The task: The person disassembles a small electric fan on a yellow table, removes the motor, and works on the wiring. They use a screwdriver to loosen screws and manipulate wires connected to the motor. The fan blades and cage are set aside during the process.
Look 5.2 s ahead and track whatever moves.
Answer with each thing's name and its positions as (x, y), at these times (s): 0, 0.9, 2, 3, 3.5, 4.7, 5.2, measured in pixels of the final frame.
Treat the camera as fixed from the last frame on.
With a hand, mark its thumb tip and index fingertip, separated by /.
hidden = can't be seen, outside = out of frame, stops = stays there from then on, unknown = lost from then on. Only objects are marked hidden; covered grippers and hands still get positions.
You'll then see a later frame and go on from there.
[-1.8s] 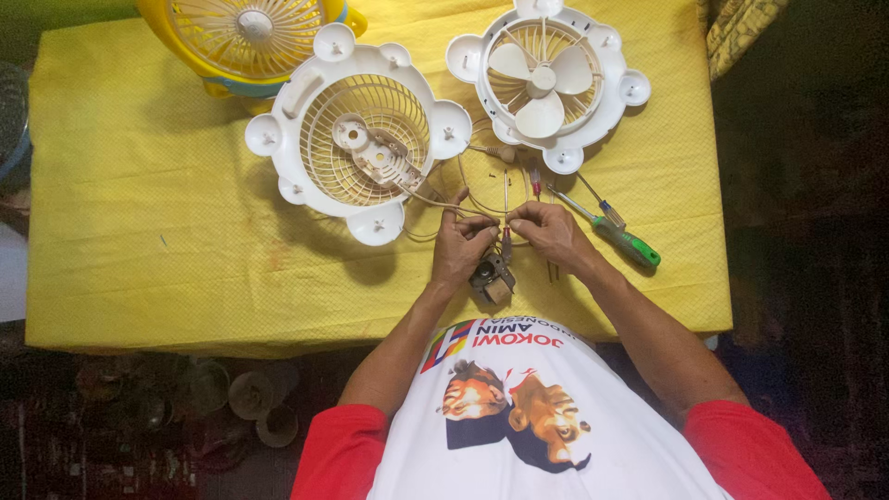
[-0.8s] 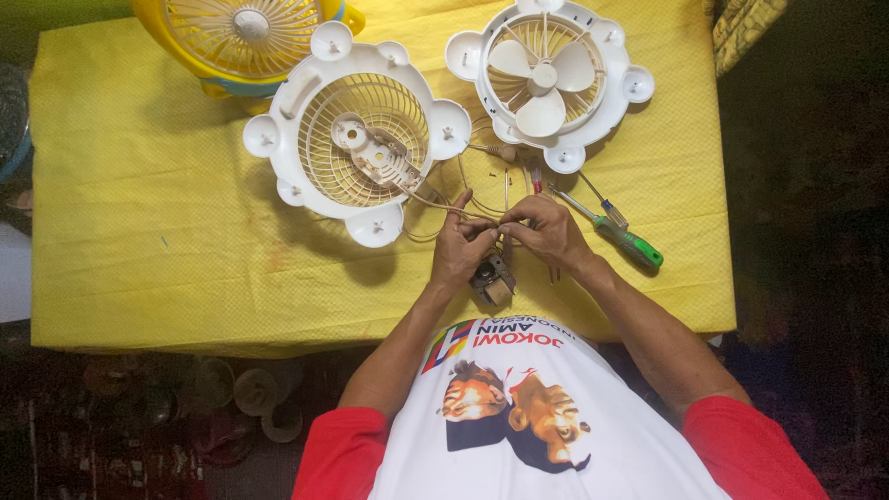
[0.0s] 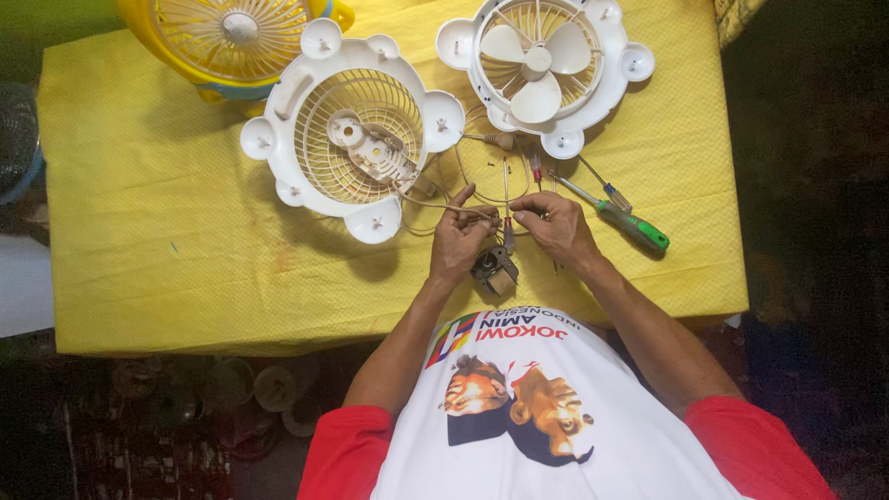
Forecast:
left hand: (486, 221)/(470, 187) (478, 217)/(477, 208) (488, 228)/(472, 200) stops
right hand: (518, 214)/(514, 205) (499, 229)/(499, 220) (500, 222)/(503, 217) (503, 227)/(507, 223) (509, 219)/(510, 216) (506, 225)/(511, 223) (510, 223)/(509, 230)

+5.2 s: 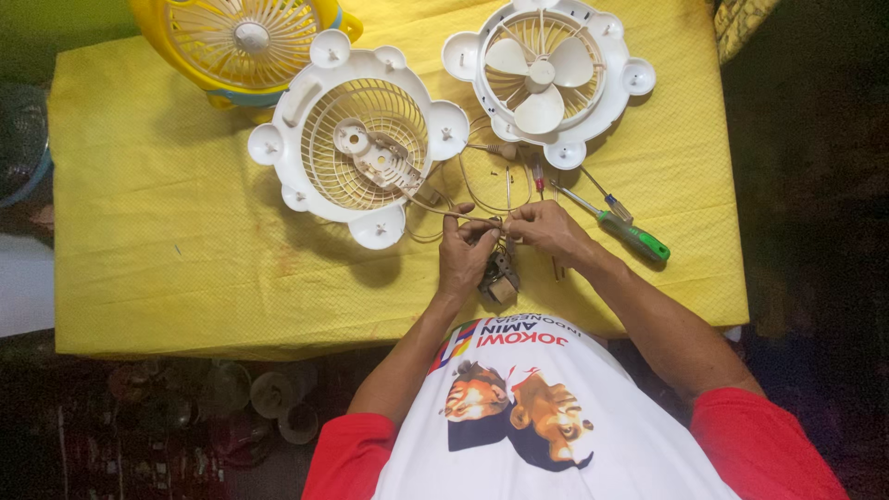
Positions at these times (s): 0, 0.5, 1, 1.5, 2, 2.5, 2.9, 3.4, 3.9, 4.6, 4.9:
beige power cord with wires: (464, 217) (464, 215) (463, 215) (461, 217) (462, 217) (459, 215) (461, 214) (424, 213) (424, 216) stops
left hand: (495, 231)/(472, 207) (491, 230)/(473, 208) (494, 231)/(475, 207) (488, 230)/(473, 207) (495, 233)/(477, 202) (486, 229)/(469, 202) (484, 230)/(468, 202) (489, 233)/(500, 215) (493, 230)/(509, 206) (488, 225)/(489, 219) (484, 226)/(490, 208)
right hand: (512, 228)/(511, 236) (504, 228)/(507, 217) (505, 226)/(508, 224) (503, 229)/(503, 222) (503, 226)/(507, 223) (510, 230)/(509, 217) (500, 234)/(507, 224) (506, 231)/(509, 223) (503, 234)/(507, 227) (509, 238)/(511, 226) (522, 223)/(521, 221)

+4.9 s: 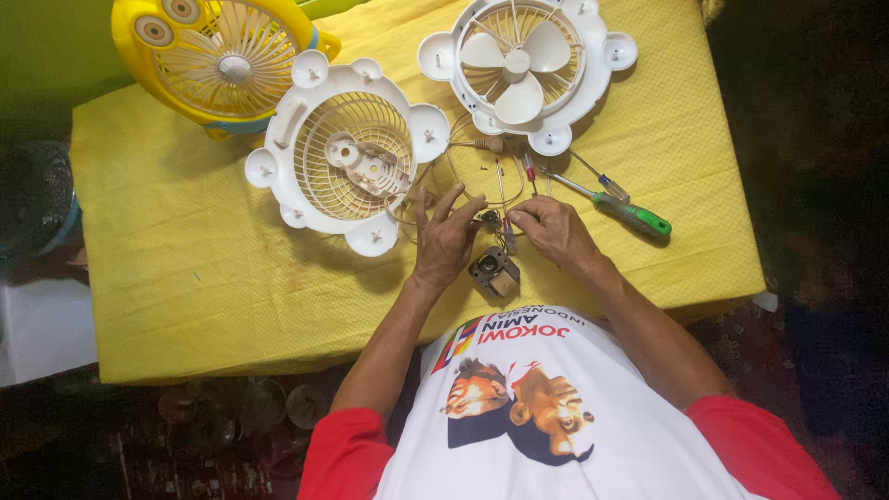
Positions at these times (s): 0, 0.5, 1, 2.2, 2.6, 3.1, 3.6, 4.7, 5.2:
dark metal fan motor stator: (495, 272) (495, 272) (495, 272) (467, 273) stops
beige power cord with wires: (411, 222) (449, 229) (449, 229) (433, 226) (433, 230) (435, 228) (432, 231) stops
small black rotary switch: (490, 219) (486, 221) (486, 221) (471, 224) (469, 233) (473, 230) hidden hidden hidden
left hand: (476, 223)/(479, 205) (465, 251)/(455, 239) (478, 256)/(465, 236) (463, 236)/(466, 220) (468, 239)/(468, 225) (470, 236)/(474, 229) (472, 244)/(466, 220) (462, 241)/(446, 212) (463, 239)/(451, 219)
right hand: (515, 217)/(514, 215) (521, 227)/(521, 223) (520, 249)/(516, 240) (483, 265)/(479, 251) (479, 261)/(482, 249) (472, 243)/(475, 235) (475, 242)/(480, 240) (466, 246)/(469, 244) (461, 250)/(464, 245)

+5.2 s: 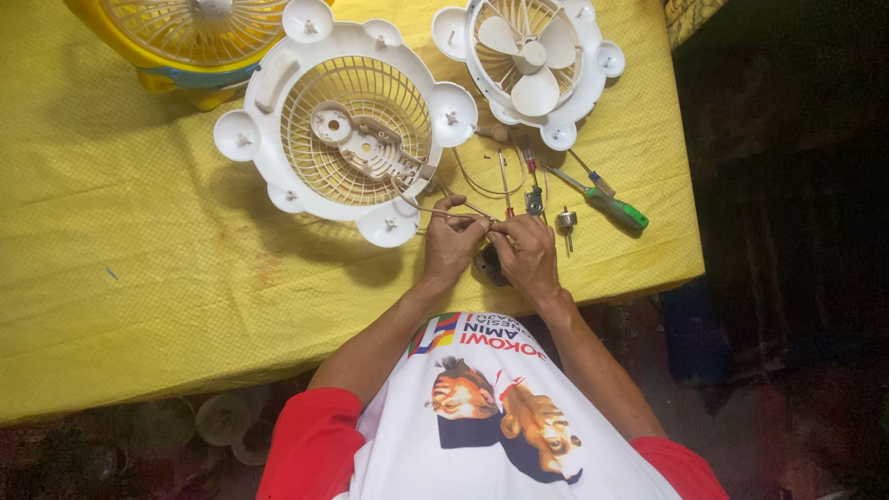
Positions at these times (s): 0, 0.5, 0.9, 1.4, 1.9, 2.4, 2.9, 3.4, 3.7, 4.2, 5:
dark metal fan motor stator: (492, 262) (492, 262) (492, 262) (492, 262) (492, 262) (492, 262) (492, 262) (493, 261) (489, 262) (497, 266) (534, 261)
beige power cord with wires: (456, 215) (460, 213) (460, 213) (460, 213) (460, 211) (455, 209) (444, 215) (444, 215) (444, 215) (444, 215) (491, 212)
small black rotary switch: hidden (483, 226) (488, 227) (488, 225) (489, 224) (492, 219) (482, 216) (482, 216) (482, 216) (482, 216) (507, 229)
left hand: (485, 221)/(464, 199) (484, 226)/(470, 185) (490, 227)/(474, 175) (491, 229)/(476, 177) (491, 226)/(475, 185) (477, 220)/(457, 187) (473, 241)/(471, 226) (481, 254)/(472, 231) (473, 257)/(461, 228) (478, 262)/(467, 236) (483, 200)/(482, 187)
right hand: (490, 233)/(494, 228) (501, 228)/(506, 223) (501, 232)/(506, 227) (499, 232)/(505, 226) (499, 230)/(503, 227) (505, 224)/(508, 219) (529, 223)/(523, 217) (505, 260)/(510, 248) (498, 264)/(509, 242) (505, 263)/(506, 243) (547, 256)/(545, 241)

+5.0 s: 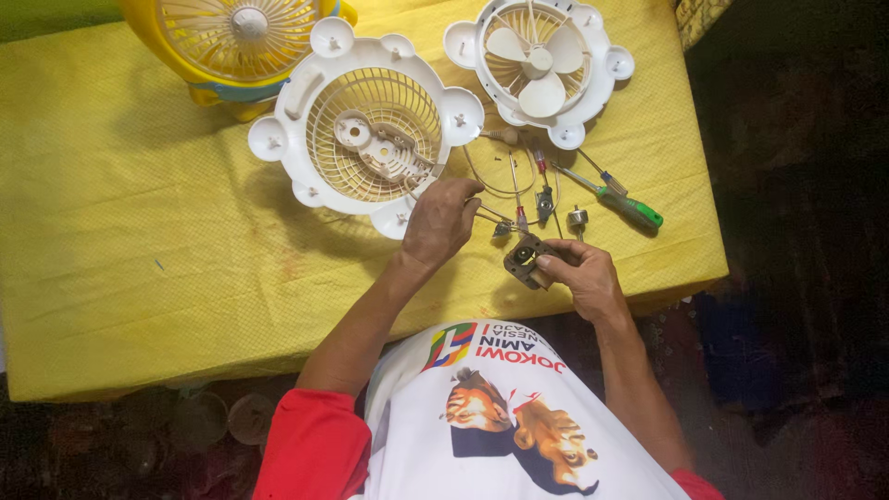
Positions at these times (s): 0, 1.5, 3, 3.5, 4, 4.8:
dark metal fan motor stator: (529, 261) (523, 223) (416, 183) (415, 173) (413, 168) (418, 159)
white rear fan housing with grille: (371, 133) (395, 174) (409, 170) stops
beige power cord with wires: (486, 212) (445, 213) (392, 180) (391, 168) (388, 172) (367, 152)
small black rotary switch: (501, 229) (482, 180) (386, 120) (392, 119) (399, 133) (391, 130)
left hand: (479, 201)/(478, 190) (449, 253)/(435, 213) (371, 130)/(375, 113) (378, 131)/(380, 119) (371, 139)/(375, 128) (391, 185)/(361, 152)
right hand: (543, 258)/(543, 245) (552, 218)/(545, 194) (433, 172)/(432, 161) (429, 161)/(429, 152) (429, 159)/(431, 152) (438, 154)/(439, 143)

